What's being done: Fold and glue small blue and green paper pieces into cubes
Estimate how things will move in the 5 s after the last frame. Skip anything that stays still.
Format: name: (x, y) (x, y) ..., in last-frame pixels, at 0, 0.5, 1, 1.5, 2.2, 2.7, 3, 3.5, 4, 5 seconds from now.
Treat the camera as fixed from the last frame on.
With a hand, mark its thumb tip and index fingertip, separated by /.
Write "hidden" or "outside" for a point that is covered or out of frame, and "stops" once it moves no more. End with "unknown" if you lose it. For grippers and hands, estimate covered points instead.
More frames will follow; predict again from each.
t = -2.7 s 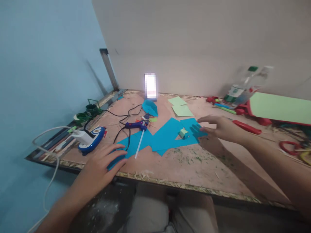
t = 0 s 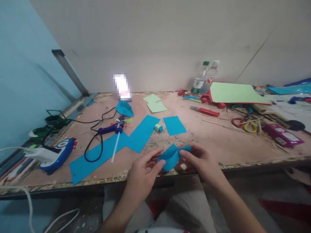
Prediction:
blue paper strip: (171, 157) (161, 158) (137, 173) (169, 165) (172, 167) (159, 163) (162, 165) (176, 179) (168, 169) (167, 162)
left hand: (164, 159)/(163, 149) (169, 166)/(169, 150) (177, 175)/(171, 150) (167, 167)/(175, 159) (173, 166)/(176, 170) (169, 180)/(167, 185) (160, 173)/(163, 179) (152, 205)/(167, 198) (166, 174)/(165, 168) (156, 163)/(154, 178)
right hand: (178, 150)/(179, 153) (175, 155)/(178, 150) (173, 157)/(178, 154) (174, 161)/(175, 162) (175, 164)/(176, 167) (174, 176)/(166, 172) (168, 181)/(163, 176) (188, 167)/(174, 165) (176, 166)/(176, 163) (176, 162)/(177, 162)

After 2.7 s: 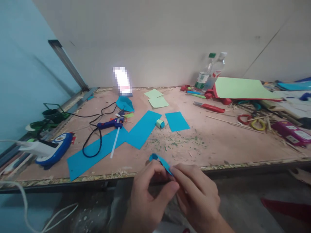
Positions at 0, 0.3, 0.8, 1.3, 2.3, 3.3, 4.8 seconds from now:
blue paper strip: (161, 162) (166, 163) (182, 181) (178, 169) (171, 162) (161, 160) (167, 168)
left hand: (172, 180)/(169, 185) (162, 172)/(165, 179) (153, 206)/(169, 199) (168, 173)/(167, 166) (157, 161)/(156, 177) (147, 159)/(149, 162) (166, 166)/(171, 168)
right hand: (178, 176)/(169, 172) (170, 181)/(165, 175) (193, 167)/(177, 163) (179, 165)/(180, 161) (180, 161)/(181, 160) (176, 158)/(174, 169) (169, 170)/(173, 168)

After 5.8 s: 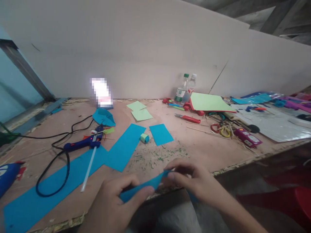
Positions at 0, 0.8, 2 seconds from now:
blue paper strip: (152, 184) (156, 149) (156, 159)
red utility knife: (189, 119) (186, 116) (173, 158)
left hand: (150, 185)/(135, 203) (150, 169)/(153, 158) (149, 190)/(156, 180)
right hand: (166, 171)/(164, 171) (185, 119)/(184, 118) (173, 160)/(166, 161)

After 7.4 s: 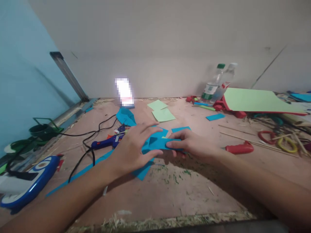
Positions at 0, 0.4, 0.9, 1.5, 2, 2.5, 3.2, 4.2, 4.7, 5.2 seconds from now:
blue paper strip: (158, 142) (165, 144) (163, 141) (162, 142) (165, 142) stops
left hand: (161, 147)/(161, 133) (161, 149)/(159, 149) (159, 146)/(159, 140) (161, 145)/(162, 140) (159, 144)/(161, 150) (164, 148)/(165, 159) (164, 149)/(164, 160) (164, 148)/(164, 158) (162, 146)/(159, 159) (163, 150)/(156, 163)
right hand: (163, 145)/(172, 151) (164, 140)/(163, 140) (163, 147)/(166, 143) (163, 144)/(165, 148) (164, 140)/(164, 148) (160, 146)/(164, 154) (160, 144)/(164, 155) (162, 140)/(165, 150) (163, 146)/(163, 150) (166, 137)/(168, 149)

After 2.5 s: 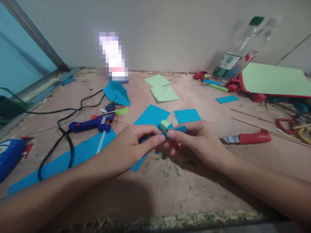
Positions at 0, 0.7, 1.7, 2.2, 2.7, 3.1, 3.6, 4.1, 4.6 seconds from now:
blue paper strip: (168, 133) (168, 134) (168, 132) (170, 129) (170, 131) (170, 131) (173, 128) (171, 127) (174, 126)
left hand: (167, 136)/(167, 149) (166, 137)/(165, 150) (166, 136)/(165, 147) (164, 134)/(159, 149) (165, 138)/(155, 155) (166, 140)/(156, 156) (165, 138)/(156, 155) (168, 138)/(152, 157) (167, 138)/(158, 158)
right hand: (163, 134)/(166, 144) (163, 131)/(167, 145) (166, 126)/(169, 139) (167, 134)/(166, 139) (173, 122)/(173, 139) (191, 99)/(185, 115) (169, 128)/(174, 141) (177, 113)/(182, 129) (166, 138)/(168, 145)

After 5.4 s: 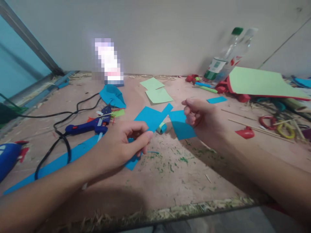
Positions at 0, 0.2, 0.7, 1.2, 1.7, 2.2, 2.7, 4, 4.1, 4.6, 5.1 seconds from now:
blue paper strip: (159, 119) (156, 114) (154, 123) (161, 122) (158, 122) (161, 121) (158, 112) (149, 122) (148, 123) (148, 125) (149, 128)
left hand: (155, 132)/(146, 150) (151, 128)/(142, 146) (154, 127)/(157, 127) (150, 126)/(154, 121) (148, 123)/(138, 113) (151, 126)/(154, 125) (143, 117)/(144, 116) (154, 126)/(145, 103) (156, 129)/(150, 108) (154, 127)/(152, 120) (156, 131)/(155, 125)
right hand: (183, 101)/(184, 105) (178, 100)/(172, 102) (171, 113)/(169, 116) (169, 124)/(164, 116) (166, 118)/(165, 120) (167, 117)/(164, 116) (174, 118)/(172, 109) (164, 119)/(167, 124) (163, 121)/(166, 126) (161, 125)/(165, 128) (158, 134)/(156, 133)

